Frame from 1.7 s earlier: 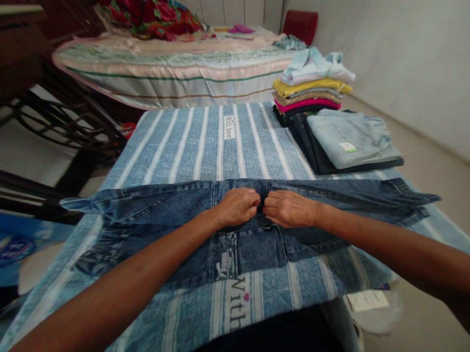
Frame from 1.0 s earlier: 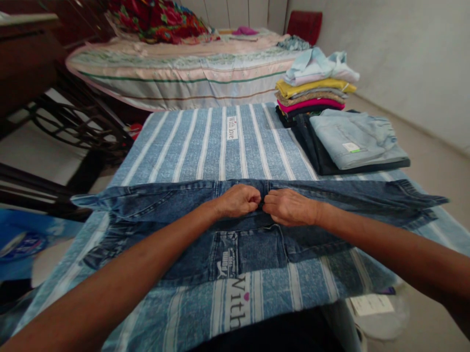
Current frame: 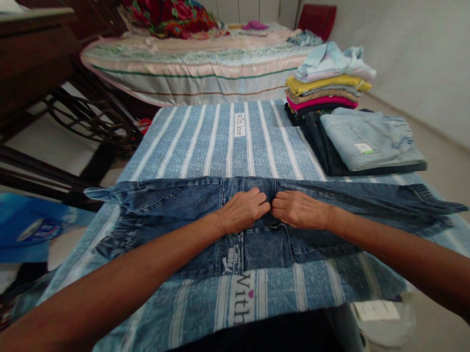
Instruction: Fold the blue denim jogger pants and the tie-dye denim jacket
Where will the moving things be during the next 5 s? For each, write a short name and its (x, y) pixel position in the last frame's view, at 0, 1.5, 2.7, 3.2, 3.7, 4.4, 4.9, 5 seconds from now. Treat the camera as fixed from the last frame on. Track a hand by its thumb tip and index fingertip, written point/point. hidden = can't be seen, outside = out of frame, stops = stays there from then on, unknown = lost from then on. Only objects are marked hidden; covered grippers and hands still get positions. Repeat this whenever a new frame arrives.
left hand: (262, 209)/(261, 212) (269, 207)/(265, 211) (272, 211)/(272, 213) (274, 226)/(272, 217) (275, 227)/(276, 215) (277, 224)/(274, 214) stops
right hand: (274, 217)/(279, 219) (278, 216)/(274, 218) (280, 227)/(274, 220) (279, 223)/(278, 228) (288, 232)/(283, 226) (284, 239)/(280, 225) (287, 190)/(281, 185) (279, 186)/(277, 178)

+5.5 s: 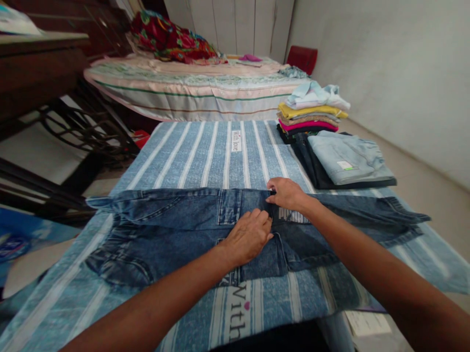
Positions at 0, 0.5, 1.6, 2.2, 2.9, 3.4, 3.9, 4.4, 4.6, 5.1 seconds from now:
left hand: (273, 236)/(270, 225) (273, 235)/(270, 227) (273, 235)/(271, 228) (274, 235)/(272, 230) (271, 237)/(264, 239) (268, 252)/(272, 240) (275, 254)/(277, 241) (276, 255)/(275, 241) (277, 260)/(276, 246) (245, 295)/(249, 272)
right hand: (268, 200)/(269, 193) (268, 204)/(268, 196) (272, 220)/(258, 201) (273, 222)/(255, 196) (276, 221)/(255, 196) (282, 232)/(255, 214) (284, 233)/(257, 217) (284, 236)/(259, 227) (282, 240)/(260, 234) (282, 249)/(263, 248)

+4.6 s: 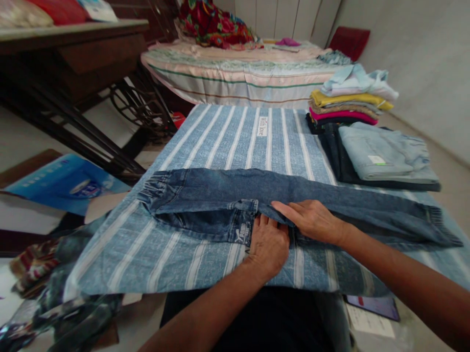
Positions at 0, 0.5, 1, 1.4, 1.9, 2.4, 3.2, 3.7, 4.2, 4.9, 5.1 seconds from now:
blue denim jogger pants: (274, 201) (271, 201) (270, 205) (267, 204) (264, 203) (262, 200) (262, 203) (262, 203) (259, 202) (260, 199) (259, 198)
left hand: (285, 233)/(286, 222) (253, 251)/(259, 236) (229, 253)/(233, 245) (277, 245)/(276, 239) (284, 235)/(282, 231) (285, 219)/(285, 225) (286, 221)/(286, 228) (285, 222)/(288, 221) (286, 223)/(290, 226) (287, 228)/(291, 224) (288, 226)/(292, 222)
right hand: (293, 216)/(274, 207) (291, 223)/(274, 218) (294, 233)/(275, 227) (301, 236)/(280, 224) (305, 249)/(295, 222) (295, 254)/(299, 235) (289, 251)/(295, 241) (289, 246)/(292, 239) (289, 242)/(291, 240) (293, 244)/(295, 233) (355, 224)/(356, 221)

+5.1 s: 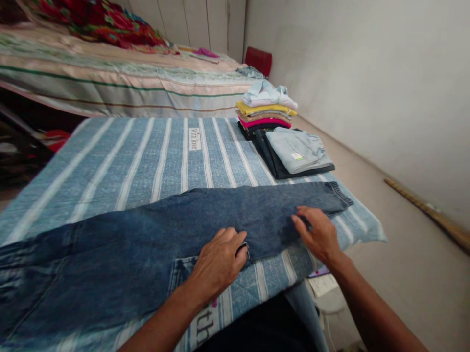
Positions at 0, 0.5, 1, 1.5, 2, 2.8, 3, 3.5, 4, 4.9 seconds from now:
left hand: (244, 248)/(247, 240) (243, 247)/(247, 237) (243, 248)/(247, 236) (245, 250)/(248, 239) (245, 248)/(248, 241) (241, 249)/(247, 255) (242, 248)/(244, 253) (245, 248)/(243, 250) (243, 247)/(243, 250) (241, 250)/(242, 255)
right hand: (297, 220)/(297, 217) (341, 199)/(347, 199) (344, 194)/(346, 196) (305, 227)/(305, 228) (245, 260)/(247, 262) (244, 262)/(244, 258) (243, 261)/(243, 259) (247, 253)/(246, 263) (251, 259)/(250, 265) (250, 260)/(245, 254)

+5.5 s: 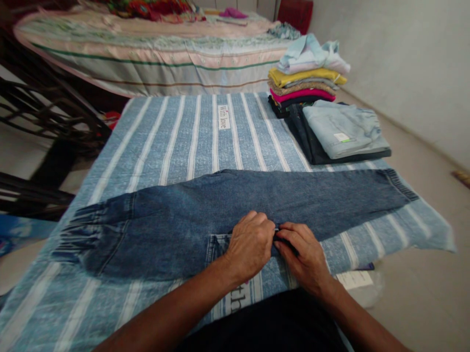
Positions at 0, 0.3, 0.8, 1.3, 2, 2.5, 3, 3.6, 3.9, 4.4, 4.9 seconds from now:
left hand: (271, 231)/(270, 240) (271, 235)/(271, 237) (271, 233)/(273, 239) (273, 233)/(271, 240) (272, 236)/(272, 237) (272, 233)/(271, 240) (272, 230)/(268, 238) (272, 226)/(267, 234) (272, 226)/(264, 233) (271, 228)/(262, 233) (257, 228)/(258, 230)

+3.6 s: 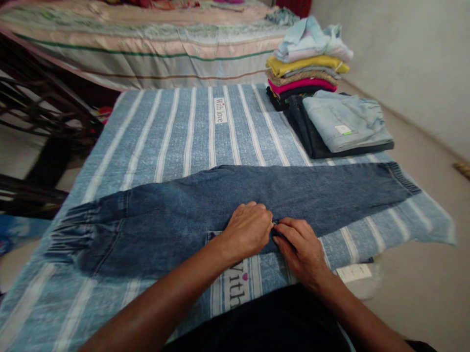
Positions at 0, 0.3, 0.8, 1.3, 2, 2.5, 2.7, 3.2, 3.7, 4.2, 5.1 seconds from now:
left hand: (271, 222)/(265, 230) (271, 223)/(263, 230) (269, 224)/(261, 230) (256, 225)/(257, 227) (280, 269)/(282, 244) (282, 268)/(279, 239) (282, 266)/(280, 238) (280, 270)/(285, 242) (246, 235)/(247, 238) stops
right hand: (279, 238)/(273, 229) (279, 238)/(271, 228) (279, 238)/(271, 227) (277, 238)/(271, 227) (280, 240)/(273, 229) (281, 238)/(273, 229) (285, 242)/(277, 228) (271, 235)/(264, 217) (270, 238)/(256, 220) (271, 238)/(258, 234) (271, 239)/(257, 233)

